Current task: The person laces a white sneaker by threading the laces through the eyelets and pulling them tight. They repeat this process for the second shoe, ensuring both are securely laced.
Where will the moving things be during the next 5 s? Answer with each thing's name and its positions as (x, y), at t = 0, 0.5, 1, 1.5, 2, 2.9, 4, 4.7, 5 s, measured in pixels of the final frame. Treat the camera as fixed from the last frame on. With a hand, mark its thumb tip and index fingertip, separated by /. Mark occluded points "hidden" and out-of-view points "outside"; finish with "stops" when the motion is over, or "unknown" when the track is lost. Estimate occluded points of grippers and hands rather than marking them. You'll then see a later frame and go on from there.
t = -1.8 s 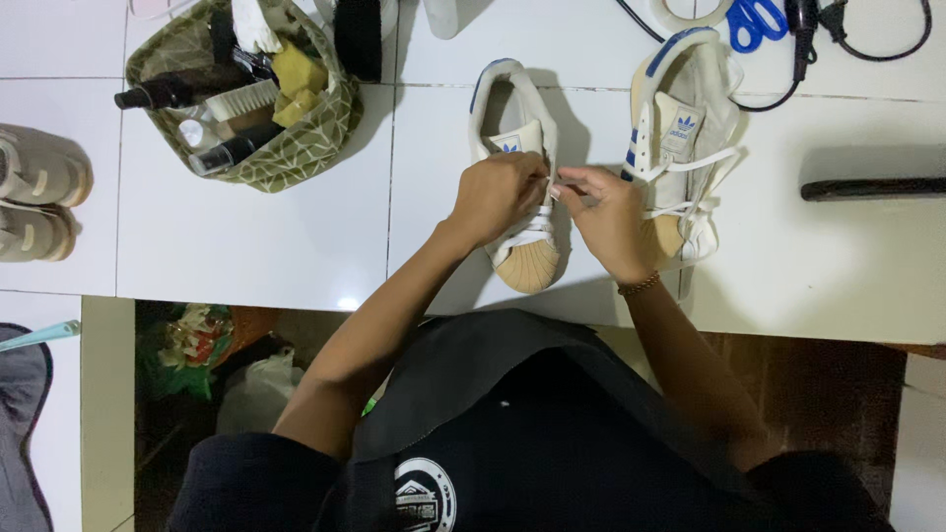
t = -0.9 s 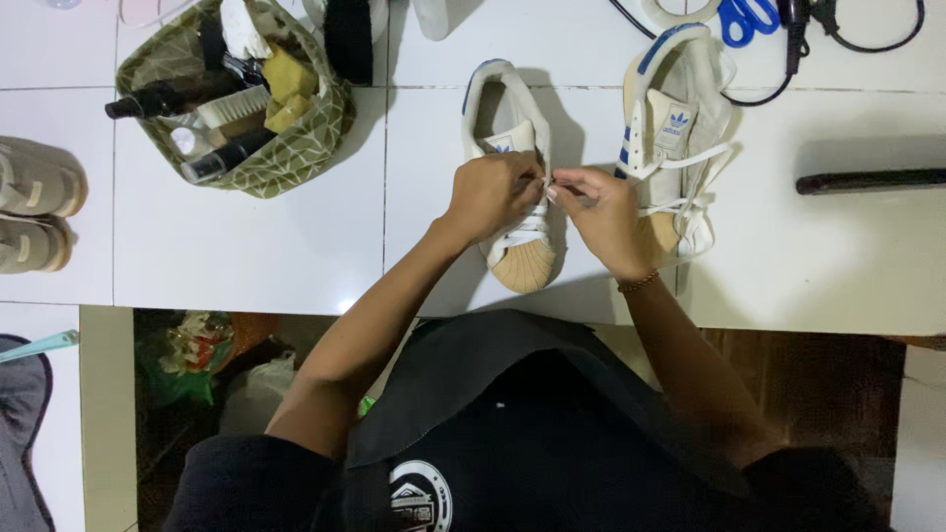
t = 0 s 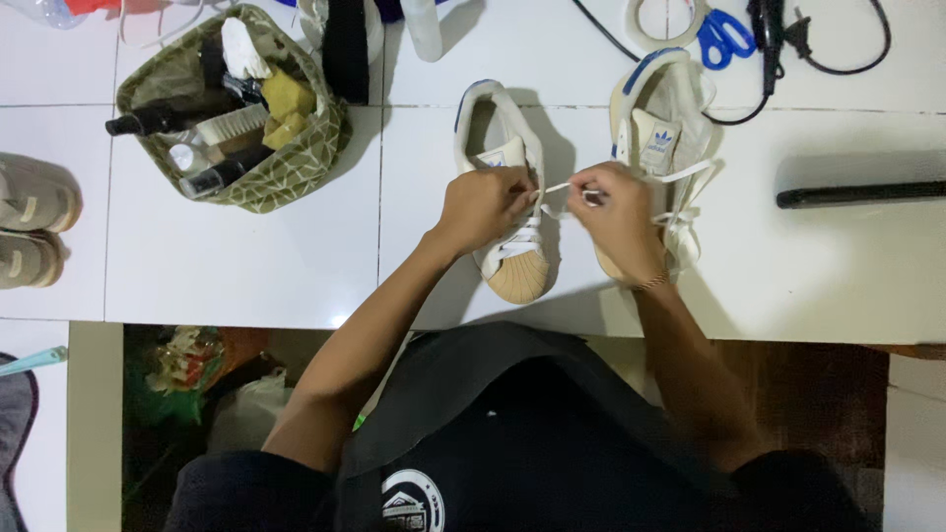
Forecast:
white shoelace: (553, 191) (559, 183) (725, 139) (694, 156) (690, 161) (593, 193) (712, 186) (722, 191) (732, 190)
left hand: (529, 196)/(526, 194) (530, 195)/(532, 192) (518, 195)/(524, 191) (502, 206)/(504, 206) (502, 175)/(494, 141) (502, 151)/(503, 139) (501, 160)/(507, 152) stops
right hand: (570, 191)/(568, 182) (578, 170)/(579, 168) outside outside/(937, 101) (927, 100)/(908, 98) (695, 170)/(729, 160) (919, 161)/(879, 161) outside outside

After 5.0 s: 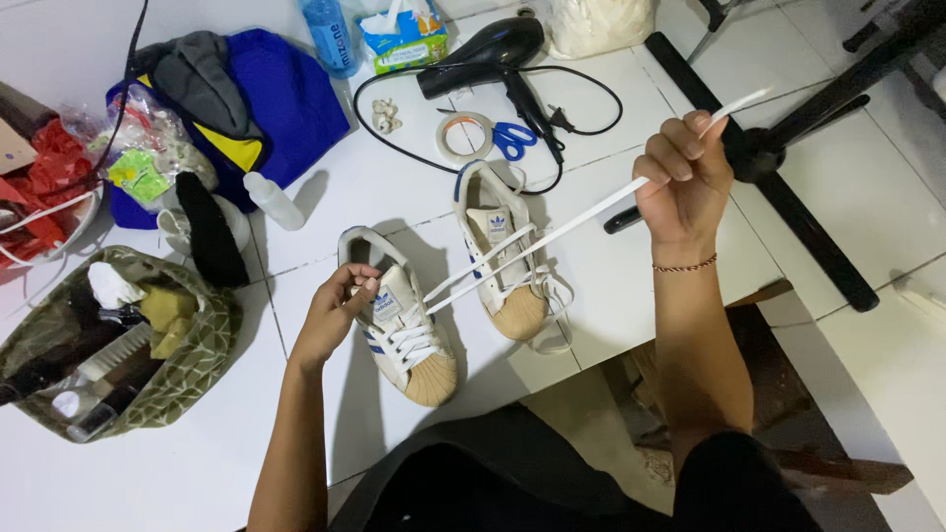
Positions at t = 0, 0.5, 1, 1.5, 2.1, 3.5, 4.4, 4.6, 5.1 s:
white sneaker with blue stripes: (398, 315) (390, 322) (387, 309) (385, 307) (386, 309) (390, 302) (386, 305) (384, 304) (371, 322)
white shoelace: (544, 241) (483, 301) (392, 320) (394, 319) (405, 327) (406, 321) (389, 316) (383, 315) (345, 293)
left hand: (377, 280)/(380, 273) (336, 284)/(334, 280) (372, 324)/(360, 328) (369, 324)/(362, 324) (392, 286)/(373, 290) (393, 278)/(385, 290) (390, 277)/(383, 286) (383, 275)/(380, 275) (336, 286)/(331, 283)
right hand: (719, 123)/(702, 123) (564, 193)/(564, 194) (390, 312)/(385, 305) (399, 312)/(398, 309) (407, 318)/(408, 324) (406, 310)/(408, 312) (388, 311)/(392, 309) (382, 308)/(385, 307) (340, 280)/(337, 264)

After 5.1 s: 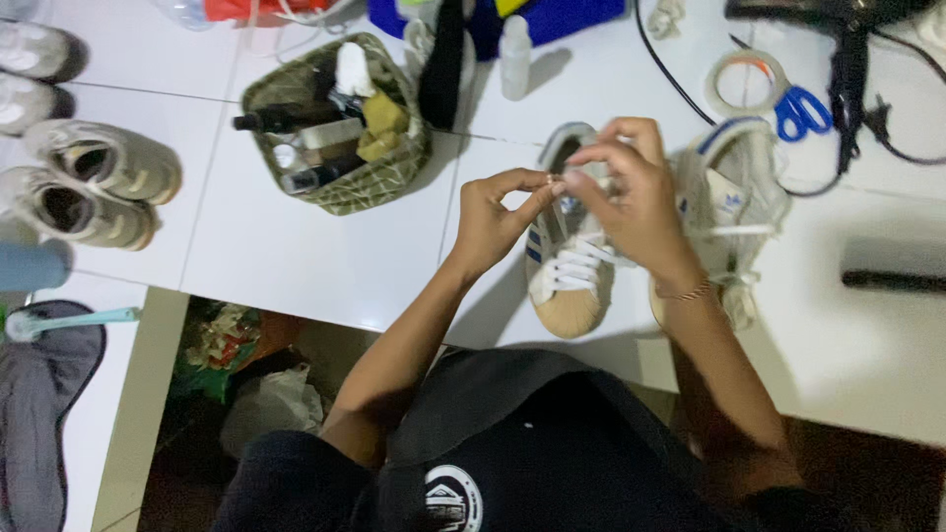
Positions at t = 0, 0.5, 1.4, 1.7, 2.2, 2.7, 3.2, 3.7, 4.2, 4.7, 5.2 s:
white shoelace: (562, 199) (414, 178) (540, 195) (492, 208) (557, 262) (557, 262) (556, 260) (556, 264) (559, 265) (578, 255) (580, 218)
left hand: (557, 188)/(553, 183) (244, 47)/(257, 54) (507, 98)/(501, 104) (456, 128)/(451, 112) (550, 246)/(553, 235) (546, 233)/(539, 219) (547, 258)/(544, 244) (552, 249)/(545, 249) (556, 246)/(552, 242) (537, 251)/(533, 242) (569, 197)/(578, 153)
right hand: (567, 184)/(572, 167) (615, 217)/(608, 191) (621, 233)/(605, 220) (563, 264)/(573, 253) (574, 254)/(578, 258) (569, 254)/(577, 264) (572, 258)/(577, 258) (576, 254)/(578, 261) (604, 220)/(615, 195) (621, 251)/(628, 259) (599, 210)/(588, 192)

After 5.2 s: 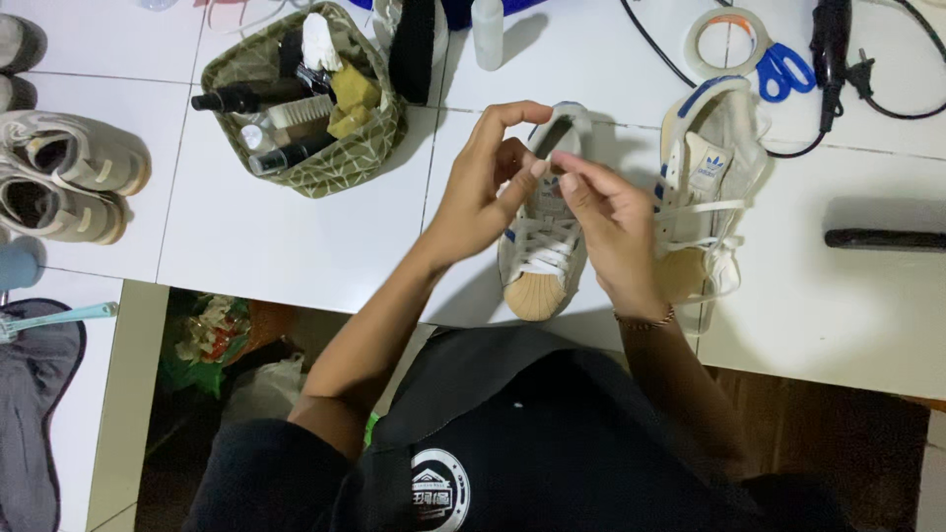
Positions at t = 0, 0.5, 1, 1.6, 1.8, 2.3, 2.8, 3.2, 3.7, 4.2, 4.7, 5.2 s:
white shoelace: (548, 185) (584, 185) (690, 237) (535, 231) (530, 231) (526, 231) (528, 232) (526, 231) (526, 228) (524, 226) (506, 220) (497, 216)
left hand: (536, 164)/(541, 116) (553, 182)/(562, 153) (489, 159)/(491, 164) (510, 217)/(511, 223) (506, 221)/(511, 223) (507, 220)/(510, 223) (506, 225)/(508, 218) (515, 231)/(511, 220) (512, 227)/(511, 222) (514, 224)/(511, 224) (486, 223)/(482, 222) (471, 212)/(469, 209)
right hand: (567, 175)/(556, 158) (609, 174)/(584, 168) (874, 324)/(931, 235) (536, 213)/(533, 210) (528, 218)/(531, 221) (521, 217)/(522, 224) (533, 218)/(533, 220) (527, 216)/(530, 219) (530, 218)/(532, 220) (531, 222)/(525, 210) (523, 237)/(512, 195) (518, 231)/(511, 194)

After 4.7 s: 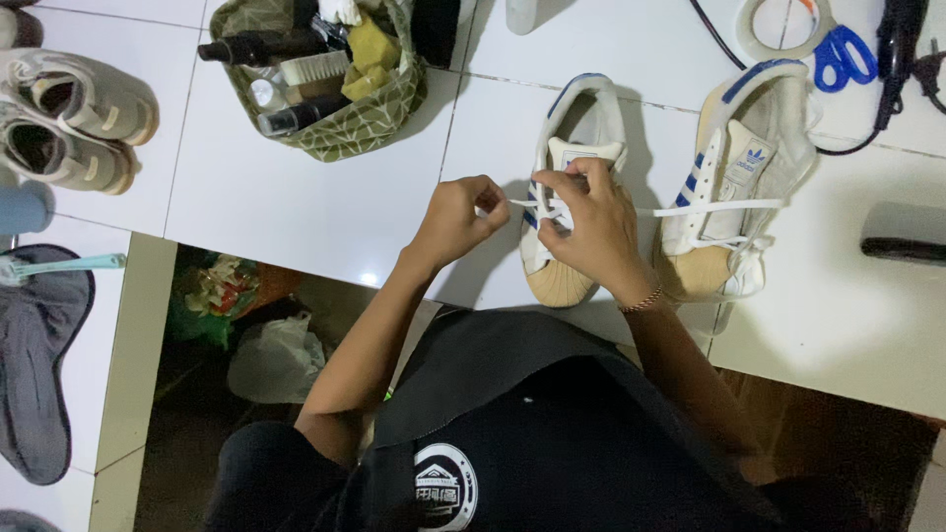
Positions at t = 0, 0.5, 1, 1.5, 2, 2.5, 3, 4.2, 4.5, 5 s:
white sneaker with blue stripes: (573, 191) (573, 191) (562, 209) (567, 208) (568, 204) (571, 193) stops
white shoelace: (529, 204) (521, 199) (385, 167) (356, 156) (399, 174) (561, 224) (546, 218) (565, 219) (578, 210) (485, 184)
left hand: (508, 206)/(504, 204) (493, 194)/(491, 190) (262, 98)/(233, 107) (195, 42)/(190, 65) (252, 38)/(249, 50) (516, 171)/(515, 167) (536, 202)/(535, 208) (535, 193)/(529, 201) (535, 197)/(527, 206) (384, 148)/(378, 163)
right hand: (546, 224)/(539, 178) (542, 217)/(538, 177) (537, 220)/(531, 183) (540, 223)/(535, 182) (540, 226)/(564, 170) (616, 212)/(612, 207) (556, 198)/(567, 222) (600, 215)/(607, 217) (627, 190)/(633, 206) (617, 213)/(629, 209)

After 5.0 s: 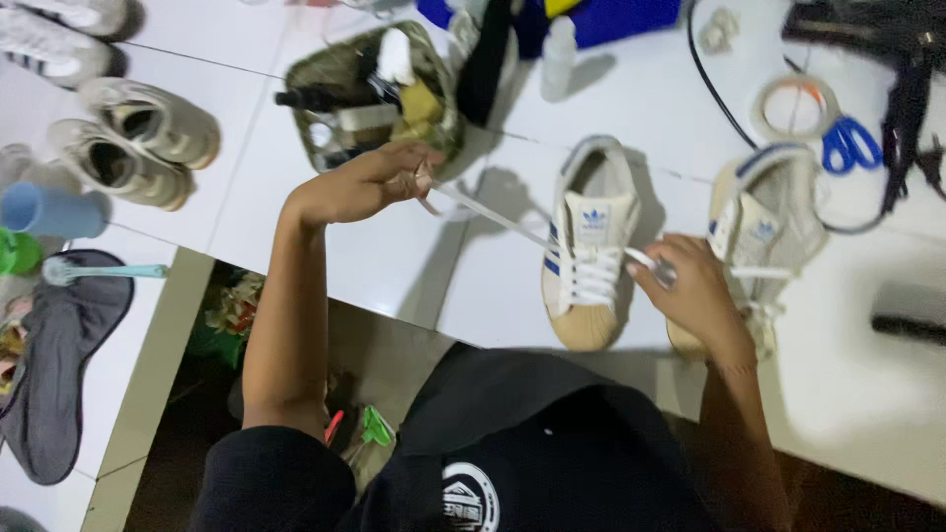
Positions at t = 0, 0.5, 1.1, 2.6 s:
white shoelace: (514, 228) (462, 205) (468, 184) (597, 225)
left hand: (431, 188)/(422, 201) (333, 135)/(335, 144) (343, 100)/(339, 98) (599, 225)/(597, 209)
right hand: (634, 265)/(646, 263) (629, 272)/(641, 271) (634, 275)/(647, 261) (613, 210)/(609, 201)

